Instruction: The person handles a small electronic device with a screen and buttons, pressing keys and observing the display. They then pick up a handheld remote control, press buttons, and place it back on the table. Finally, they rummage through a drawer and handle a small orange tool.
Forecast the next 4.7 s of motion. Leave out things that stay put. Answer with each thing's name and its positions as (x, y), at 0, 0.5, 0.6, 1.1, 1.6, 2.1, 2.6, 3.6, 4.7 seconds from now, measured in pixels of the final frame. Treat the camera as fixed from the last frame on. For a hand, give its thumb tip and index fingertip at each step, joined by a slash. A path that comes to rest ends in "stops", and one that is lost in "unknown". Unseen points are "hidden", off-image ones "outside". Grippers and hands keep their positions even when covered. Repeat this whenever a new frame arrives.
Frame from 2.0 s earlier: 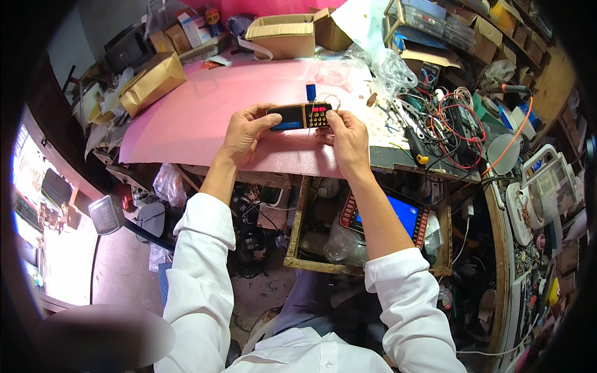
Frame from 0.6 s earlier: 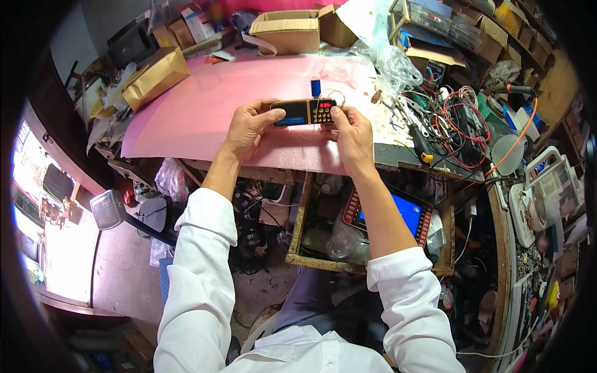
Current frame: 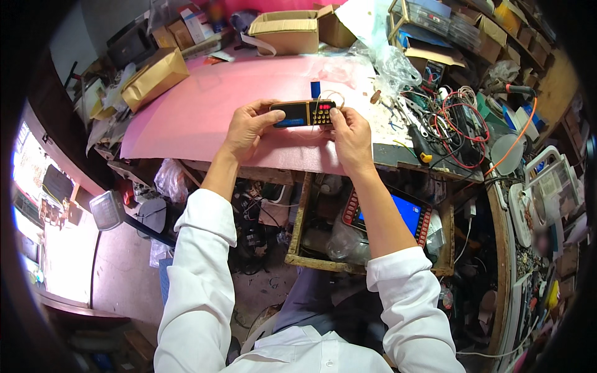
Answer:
small black and red portable radio: (303, 114) (303, 113) (304, 113) (304, 113) (304, 113) (303, 113) (303, 111) (292, 110) (290, 105)
left hand: (281, 113)/(283, 103) (281, 112)/(283, 103) (281, 112)/(283, 103) (282, 112)/(284, 103) (281, 112)/(283, 103) (281, 111)/(284, 103) (280, 109)/(284, 103) (269, 109)/(273, 101) (265, 107)/(268, 95)

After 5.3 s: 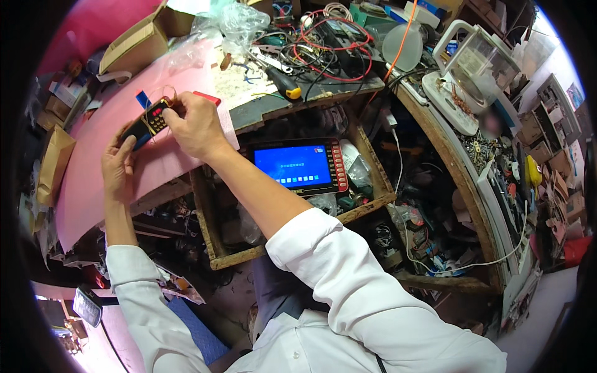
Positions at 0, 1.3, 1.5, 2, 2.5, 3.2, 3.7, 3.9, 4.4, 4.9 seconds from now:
right hand: (166, 110)/(172, 108) (173, 111)/(174, 108) (173, 112)/(173, 107) (174, 113)/(174, 107) (175, 109)/(176, 109) (174, 104)/(176, 109) stops

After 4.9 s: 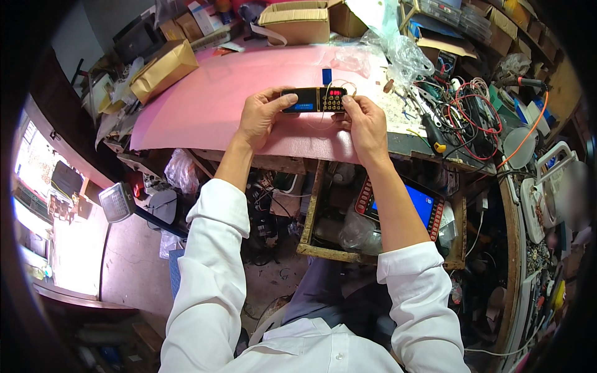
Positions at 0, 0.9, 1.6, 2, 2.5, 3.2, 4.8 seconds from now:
small black and red portable radio: (314, 100) (312, 98) (308, 95) (308, 95) (289, 92) (302, 99) (307, 108)
left hand: (294, 96)/(297, 90) (290, 95)/(295, 88) (287, 95)/(290, 86) (287, 96)/(289, 86) (265, 86)/(276, 85) (280, 92)/(285, 87) (296, 112)/(296, 94)
right hand: (345, 96)/(338, 103) (345, 94)/(338, 101) (335, 100)/(340, 107) (340, 104)/(346, 101) (347, 100)/(346, 92) (345, 97)/(342, 98) (330, 113)/(334, 105)

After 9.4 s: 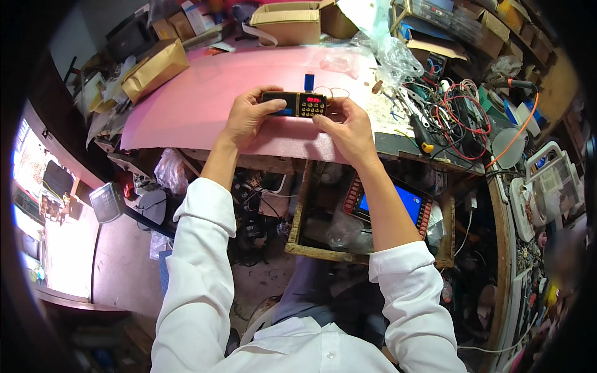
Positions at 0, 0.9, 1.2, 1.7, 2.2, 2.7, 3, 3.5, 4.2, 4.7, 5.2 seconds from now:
wooden drawer: (368, 212) (368, 212) (368, 212) (368, 212) (368, 212) (368, 212) (368, 212) (375, 214) (377, 213) (370, 246) (369, 246)
left hand: (280, 102)/(281, 90) (282, 97)/(284, 89) (285, 93)/(290, 88) (284, 94)/(288, 88) (283, 105)/(282, 86) (286, 104)/(275, 90) (292, 102)/(275, 82) (263, 121)/(238, 103) (304, 216)/(311, 217) (291, 281)/(297, 260) (291, 290)/(292, 264)
right hand: (314, 118)/(321, 106) (316, 117)/(322, 104) (317, 112)/(324, 99) (317, 112)/(323, 99) (320, 117)/(324, 96) (330, 115)/(331, 104) (333, 138)/(327, 130) (369, 262)/(377, 252) (371, 264)/(384, 256) (360, 320)/(370, 316) (362, 322)/(365, 320)

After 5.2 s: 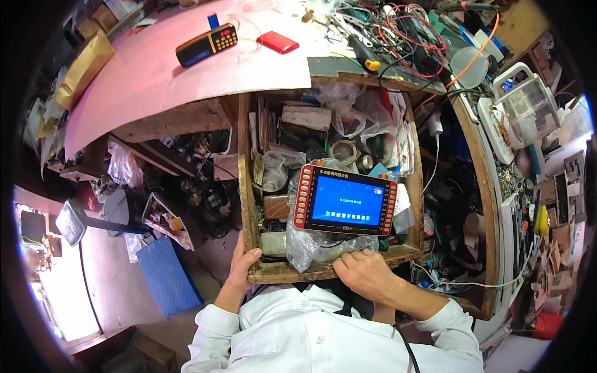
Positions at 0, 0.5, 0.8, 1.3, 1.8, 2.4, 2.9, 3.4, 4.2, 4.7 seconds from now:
red video player with blue screen: (346, 201) (343, 201) (342, 205) (335, 224) stops
right hand: (343, 272)/(345, 269) (347, 180)/(351, 171) (347, 179)/(348, 175) (321, 172)/(325, 162) (306, 159)/(305, 128) (349, 141)/(354, 124) (303, 159)/(310, 145) (347, 140)/(355, 130) (319, 141)/(318, 138) (346, 120)/(348, 120)

